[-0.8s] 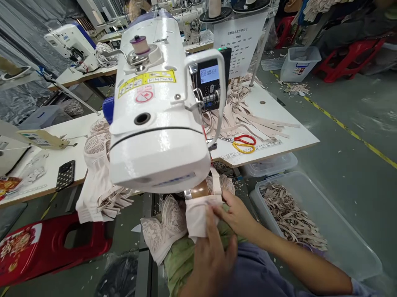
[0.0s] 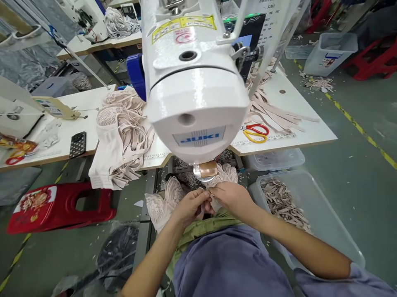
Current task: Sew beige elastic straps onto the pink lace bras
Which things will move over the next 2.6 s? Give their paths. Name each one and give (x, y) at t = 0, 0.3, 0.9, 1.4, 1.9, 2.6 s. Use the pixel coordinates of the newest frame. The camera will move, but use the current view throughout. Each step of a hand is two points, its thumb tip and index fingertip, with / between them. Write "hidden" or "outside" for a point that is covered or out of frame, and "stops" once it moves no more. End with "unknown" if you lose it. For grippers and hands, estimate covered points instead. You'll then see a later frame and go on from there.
pink lace bra: (210, 198) (208, 195) (206, 192) (216, 189) (206, 191) (206, 195)
scissors with red and yellow handles: (253, 132) (253, 132) (252, 131) (252, 131) (245, 153) (231, 206)
left hand: (212, 189)/(210, 205) (208, 191)/(211, 202) (212, 192)/(214, 204) (208, 188)/(206, 200) (200, 186)/(202, 196) (201, 191)/(200, 201)
right hand: (215, 193)/(210, 192) (212, 192)/(209, 187) (215, 194)/(214, 195) (255, 132)/(253, 129) unknown

